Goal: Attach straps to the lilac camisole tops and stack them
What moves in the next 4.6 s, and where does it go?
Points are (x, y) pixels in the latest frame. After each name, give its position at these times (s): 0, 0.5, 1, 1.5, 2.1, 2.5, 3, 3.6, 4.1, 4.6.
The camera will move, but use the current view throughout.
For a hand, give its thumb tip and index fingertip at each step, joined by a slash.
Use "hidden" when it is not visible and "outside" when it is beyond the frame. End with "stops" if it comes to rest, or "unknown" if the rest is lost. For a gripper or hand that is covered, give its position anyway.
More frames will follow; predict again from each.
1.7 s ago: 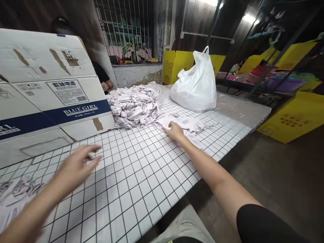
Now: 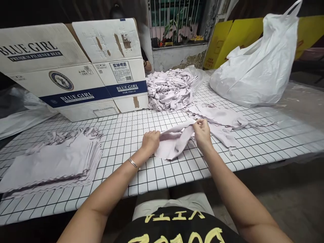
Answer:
lilac camisole top: (175, 140) (177, 134) (162, 101) (140, 97) (126, 108) (141, 111) (153, 95) (170, 151) (160, 160) (152, 167)
left hand: (156, 137)/(158, 137) (153, 129)/(158, 128) (136, 93)/(133, 94) (130, 66)/(135, 67) (121, 72)/(128, 73) (124, 75)/(132, 76) (119, 88)/(121, 89) (143, 165)/(149, 160) (127, 181)/(131, 178) (140, 165)/(139, 160)
right hand: (192, 122)/(195, 123) (197, 130)/(197, 124) (188, 86)/(190, 82) (147, 89)/(153, 88) (123, 89)/(135, 86) (147, 89)/(146, 88) unknown

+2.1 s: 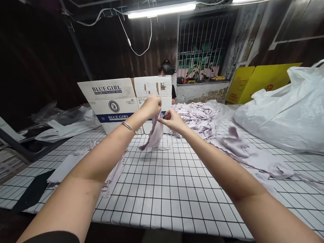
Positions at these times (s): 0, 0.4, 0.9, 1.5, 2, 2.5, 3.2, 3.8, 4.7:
lilac camisole top: (154, 133) (166, 137) (177, 125) (189, 185) (176, 192) (168, 197) (167, 198) (169, 200) (169, 196)
left hand: (157, 107)/(161, 108) (159, 110)/(164, 110) (152, 117)/(152, 117) (158, 192)/(164, 189) (141, 207)/(144, 204) (156, 192)/(155, 185) (156, 162)/(153, 162) (155, 162)/(153, 162) (158, 133)/(158, 129)
right hand: (156, 119)/(165, 117) (173, 120)/(173, 119) unknown

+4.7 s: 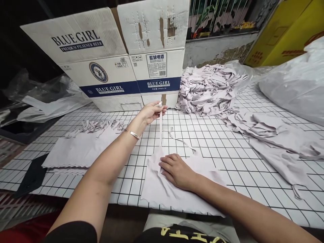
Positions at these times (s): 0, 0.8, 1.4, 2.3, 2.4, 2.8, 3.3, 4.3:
left hand: (164, 110)/(163, 104) (172, 135)/(182, 135) (169, 132)/(178, 131) (167, 179)/(162, 172) (166, 178)/(162, 175) (168, 174)/(167, 175) (166, 173)/(165, 176) (168, 178)/(167, 177)
right hand: (164, 172)/(159, 166) (172, 148)/(172, 148) (170, 146)/(171, 149) (172, 153)/(175, 151) (171, 154)/(172, 150) (166, 167)/(167, 165) (163, 170)/(166, 170) (165, 164)/(164, 159)

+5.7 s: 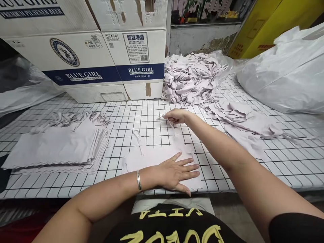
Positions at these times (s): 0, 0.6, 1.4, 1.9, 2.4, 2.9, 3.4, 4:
left hand: (192, 196)/(201, 175) (176, 139)/(186, 147) (178, 138)/(181, 142) (170, 157)/(165, 158) (172, 153)/(171, 154) (170, 153)/(170, 154) (170, 154)/(169, 156) (170, 154)/(170, 158)
right hand: (164, 120)/(166, 120) (196, 164)/(193, 165) (207, 177)/(201, 183) (182, 122)/(179, 125) (176, 135)/(177, 134) (171, 149)/(173, 142) (169, 151)/(172, 145) (172, 153)/(172, 150)

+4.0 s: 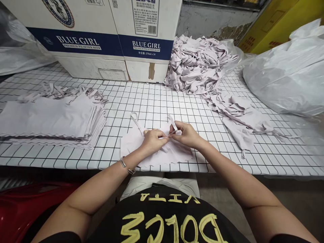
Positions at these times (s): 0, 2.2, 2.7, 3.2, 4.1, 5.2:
lilac camisole top: (158, 147) (68, 117) (72, 121) (80, 114) stops
lilac camisole top: hidden hidden hidden hidden (254, 95) (194, 86)
left hand: (169, 138)/(168, 141) outside/(9, 109) (38, 98)/(41, 89) (40, 57)/(26, 42) (235, 95)/(229, 85) (202, 28)/(214, 22)
right hand: (171, 136)/(172, 134) (69, 120)/(76, 114) (60, 109)/(54, 100) (119, 81)/(123, 72) (274, 62)/(268, 66) (198, 69)/(206, 62)

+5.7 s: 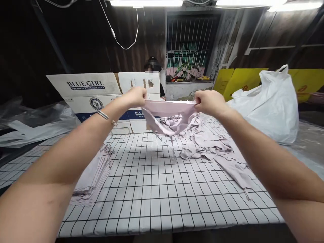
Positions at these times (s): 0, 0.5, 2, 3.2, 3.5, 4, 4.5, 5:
lilac camisole top: (170, 113) (167, 115) (160, 193) (159, 189) (160, 190) (158, 191) (158, 192) (160, 194)
left hand: (142, 106)/(145, 101) (131, 122)/(132, 118) (143, 156)/(138, 159) (144, 127)/(148, 132) (151, 146)/(158, 144) (150, 150)/(157, 150) (147, 154)/(146, 156) (147, 184)/(144, 180)
right hand: (193, 108)/(198, 104) (200, 118)/(200, 115) unknown

